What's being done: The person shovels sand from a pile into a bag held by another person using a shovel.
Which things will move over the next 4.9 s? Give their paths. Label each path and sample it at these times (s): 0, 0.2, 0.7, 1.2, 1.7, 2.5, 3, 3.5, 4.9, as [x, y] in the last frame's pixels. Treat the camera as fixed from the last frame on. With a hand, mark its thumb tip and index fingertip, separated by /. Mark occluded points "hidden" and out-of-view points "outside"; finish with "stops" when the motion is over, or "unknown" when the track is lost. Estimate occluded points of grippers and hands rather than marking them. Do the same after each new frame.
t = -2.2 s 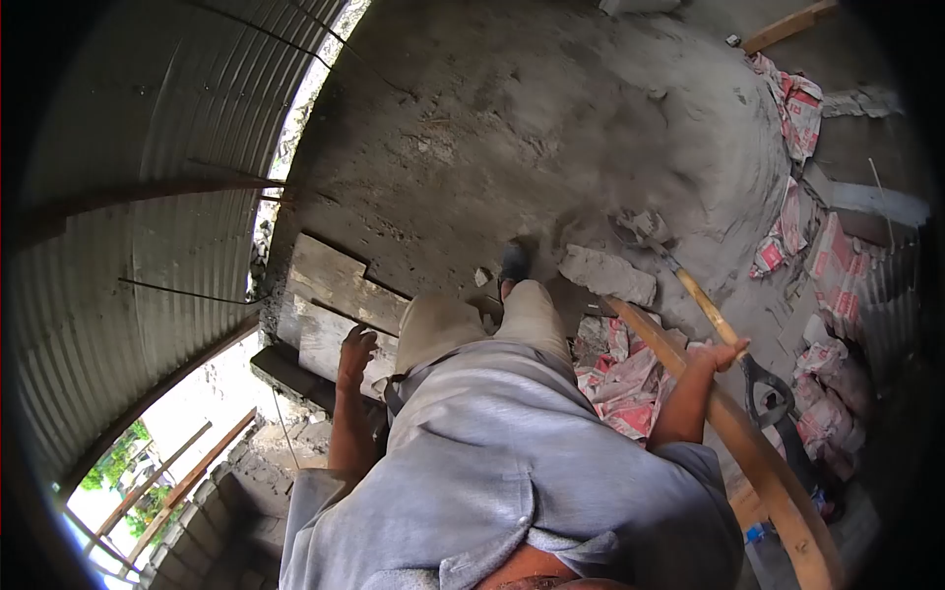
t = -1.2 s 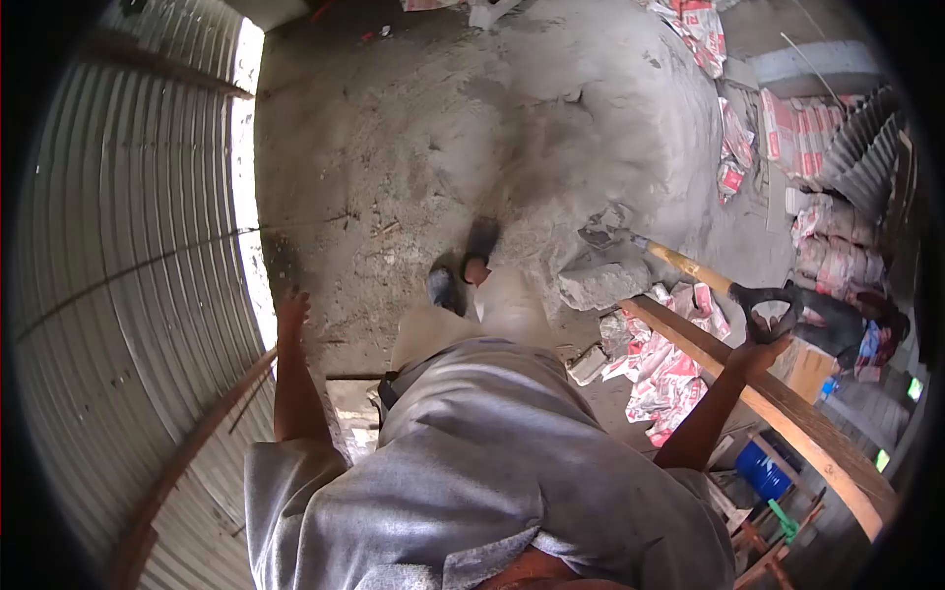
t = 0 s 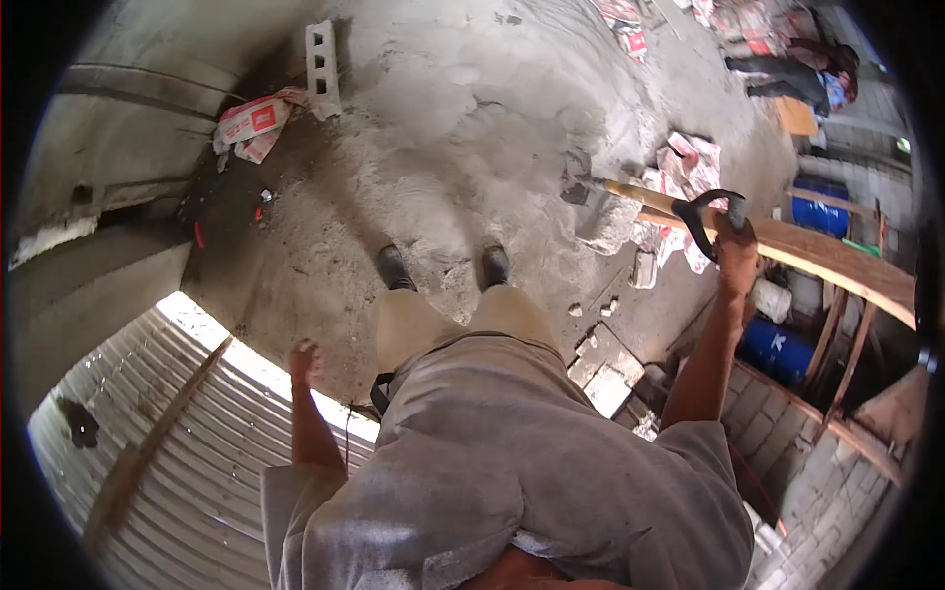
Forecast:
shovel with wooden shaft and black D-grip: [641, 195] [627, 194] [623, 190] [609, 181] [582, 179] [466, 183] [464, 221] [273, 172] [268, 163]
left hand: [315, 341]/[311, 335] [269, 315]/[263, 310] [310, 328]/[308, 319] [286, 312]/[280, 305] [206, 223]/[209, 219] [449, 184]/[502, 150] [396, 304]/[424, 299] [113, 175]/[111, 174] [138, 147]/[137, 165]
right hand: [717, 212]/[719, 217] [697, 209]/[701, 214] [699, 199]/[701, 202] [674, 176]/[683, 176] [627, 109]/[644, 110] [547, 216]/[551, 204] [486, 239]/[444, 217] [334, 136]/[317, 138] [399, 261]/[397, 265]

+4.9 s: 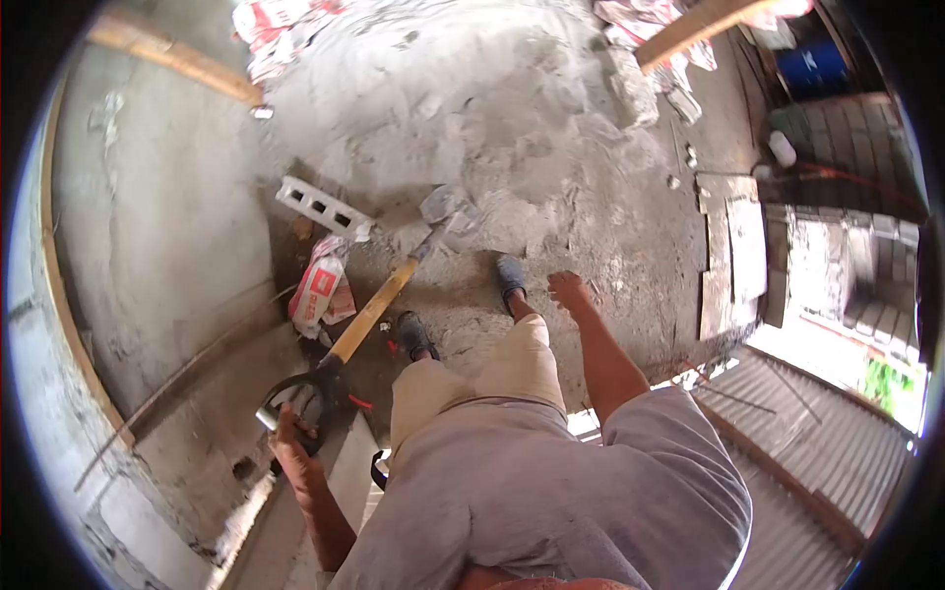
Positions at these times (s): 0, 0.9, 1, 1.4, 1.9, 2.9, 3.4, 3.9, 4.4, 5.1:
shovel with wooden shaft and black D-grip: [375, 307] [379, 375] [383, 386] [390, 346] [367, 315] [321, 402] [325, 388] [314, 394] [323, 387] [588, 241]
left hand: [285, 406]/[298, 416] [327, 485]/[323, 482] [336, 495]/[331, 493] [339, 437]/[336, 437] [339, 438]/[332, 443] [289, 510]/[283, 511] [279, 516]/[272, 513] [279, 501]/[271, 502] [284, 519]/[268, 511] [455, 358]/[417, 333]
right hand: [548, 275]/[548, 279] [381, 354]/[383, 357] [381, 368]/[383, 371] [393, 326]/[395, 328] [374, 280]/[379, 285] [325, 386]/[332, 393] [325, 377]/[332, 382] [320, 379]/[326, 386] [333, 370]/[338, 379] [588, 230]/[579, 240]

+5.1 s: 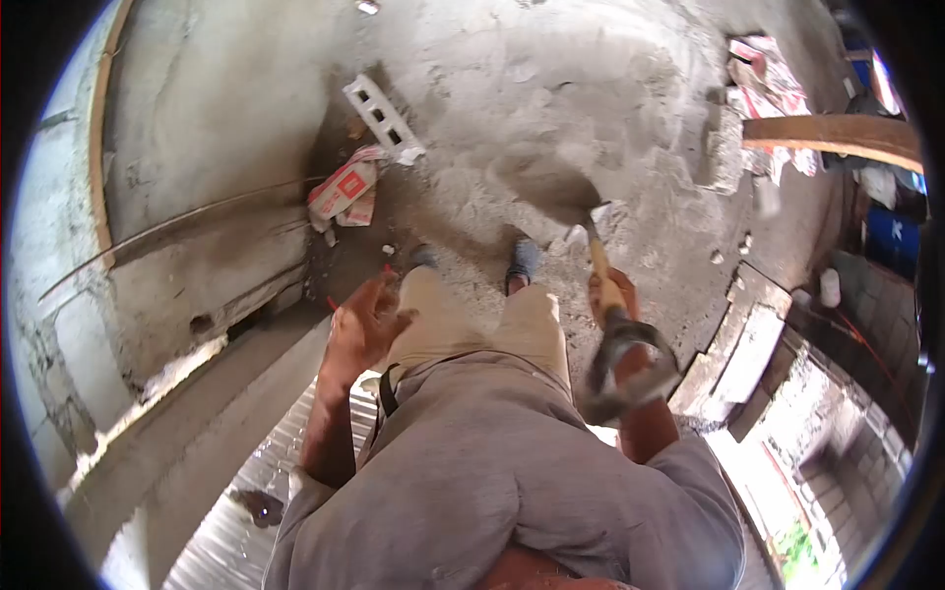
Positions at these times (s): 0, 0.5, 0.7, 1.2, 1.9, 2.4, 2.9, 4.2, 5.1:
shovel with wooden shaft and black D-grip: [602, 273] [620, 273] [630, 266] [624, 273] [607, 237] [618, 263] [600, 240] [616, 192] [624, 221]
gray three-hole concrete block: [384, 118] [384, 118] [384, 118] [384, 118] [384, 118] [377, 110] [367, 126] [336, 148] [336, 148]
left hand: [416, 322]/[394, 282] [379, 352]/[363, 341] [361, 349]/[349, 341] [219, 280]/[207, 289] [356, 200]/[351, 192] [400, 142]/[404, 121] [373, 165]/[381, 152] [312, 292]/[300, 277] [305, 238]/[293, 229]
right hand: [607, 264]/[594, 268] [636, 272]/[617, 270] [656, 262]/[634, 257] [664, 286]/[660, 270] [643, 259]/[642, 246] [669, 295]/[657, 284] [637, 260]/[627, 254] [663, 200]/[654, 193] [667, 234]/[659, 230]

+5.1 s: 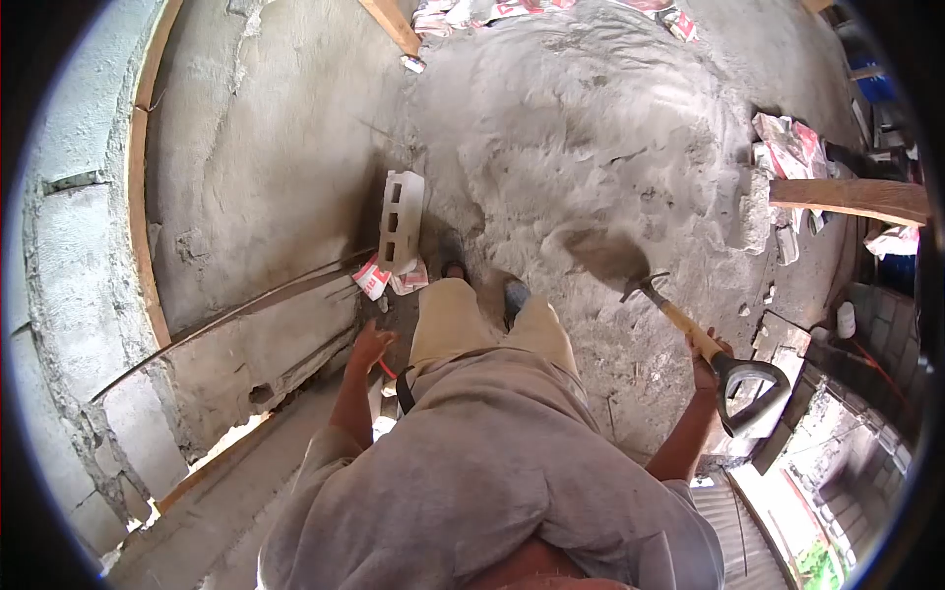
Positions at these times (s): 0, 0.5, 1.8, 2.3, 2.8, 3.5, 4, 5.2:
shovel with wooden shaft and black D-grip: [688, 326] [675, 320] [589, 358] [633, 350] [641, 337] [489, 344] [416, 349] [466, 335]
left hand: [391, 332]/[374, 318] [391, 369]/[377, 354] [429, 319]/[431, 297] [380, 396]/[371, 389] [414, 332]/[405, 319] [419, 395]/[413, 348] [315, 427]/[314, 425] [379, 407]/[383, 406]
right hand: [721, 338]/[715, 334] [707, 328]/[703, 325] [627, 378]/[616, 364] [673, 361]/[660, 351] [679, 345]/[666, 333] [518, 310]/[516, 310] [452, 304]/[453, 308] [483, 302]/[484, 304]

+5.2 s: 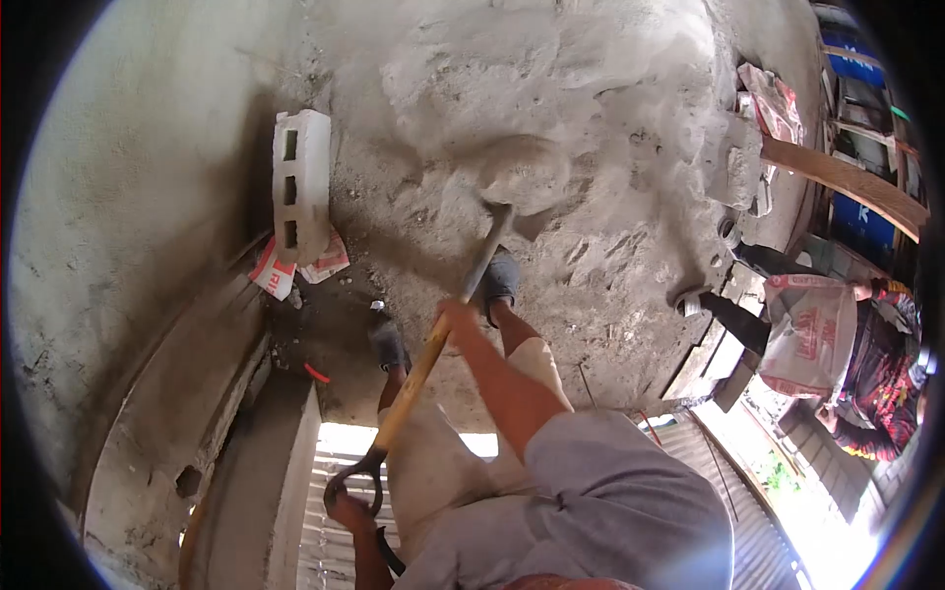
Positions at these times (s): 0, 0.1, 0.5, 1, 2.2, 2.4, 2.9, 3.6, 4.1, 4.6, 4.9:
shovel with wooden shaft and black D-grip: [428, 354] [423, 345] [438, 378] [479, 400] [566, 459] [453, 426] [372, 403] [432, 374] [546, 386] [541, 419] [380, 409]
left hand: [337, 481]/[341, 477] [332, 463]/[333, 459] [338, 499]/[340, 496] [320, 500]/[321, 500] [381, 567]/[368, 574] [312, 541]/[310, 541] [304, 514]/[300, 507] [323, 490]/[321, 486] [348, 498]/[338, 496] [338, 539]/[323, 541] [288, 535]/[286, 532]
right hand: [440, 297]/[441, 298] [443, 281]/[444, 283] [455, 317]/[460, 321] [531, 327]/[534, 332] [658, 338]/[645, 347] [500, 334]/[497, 341] [387, 340]/[387, 344] [459, 303]/[459, 307] [616, 295]/[608, 302] [620, 311]/[607, 315] [400, 338]/[399, 349]

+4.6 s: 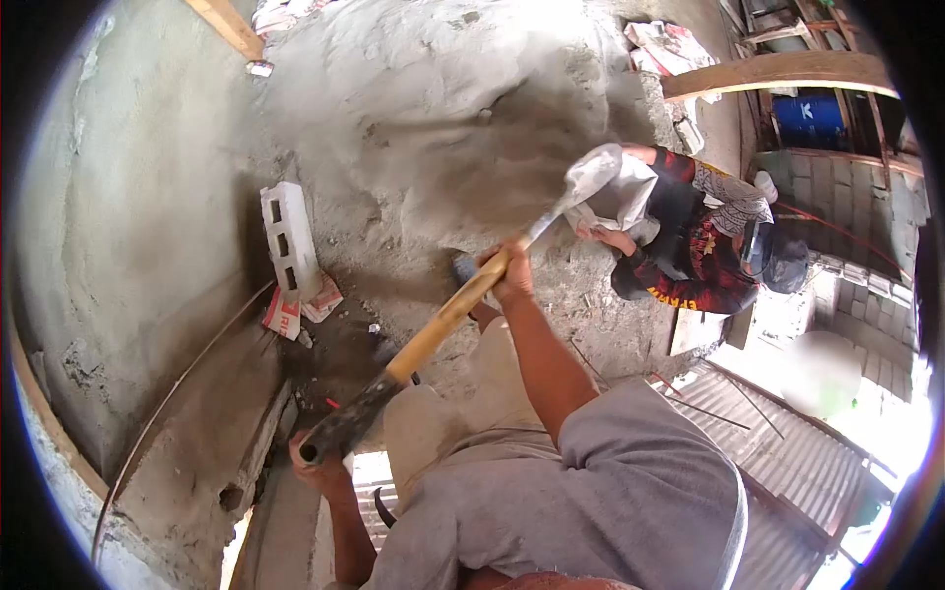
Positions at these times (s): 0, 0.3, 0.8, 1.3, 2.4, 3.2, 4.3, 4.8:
shovel with wooden shaft and black D-grip: [455, 308] [372, 372] [408, 288] [417, 325] [444, 319] [409, 278] [529, 283] [393, 366]
left hand: [329, 428]/[318, 430] [313, 500]/[313, 501] [347, 386]/[346, 388] [347, 439]/[350, 441] [318, 442]/[313, 446] [329, 363]/[332, 368] [417, 397]/[403, 399] [320, 499]/[321, 500]
right hand: [507, 234]/[500, 241] [378, 317]/[379, 326] [418, 245]/[418, 249] [426, 272]/[426, 278] [495, 239]/[489, 249] [426, 238]/[426, 243] [574, 216]/[569, 224] [409, 296]/[408, 303]

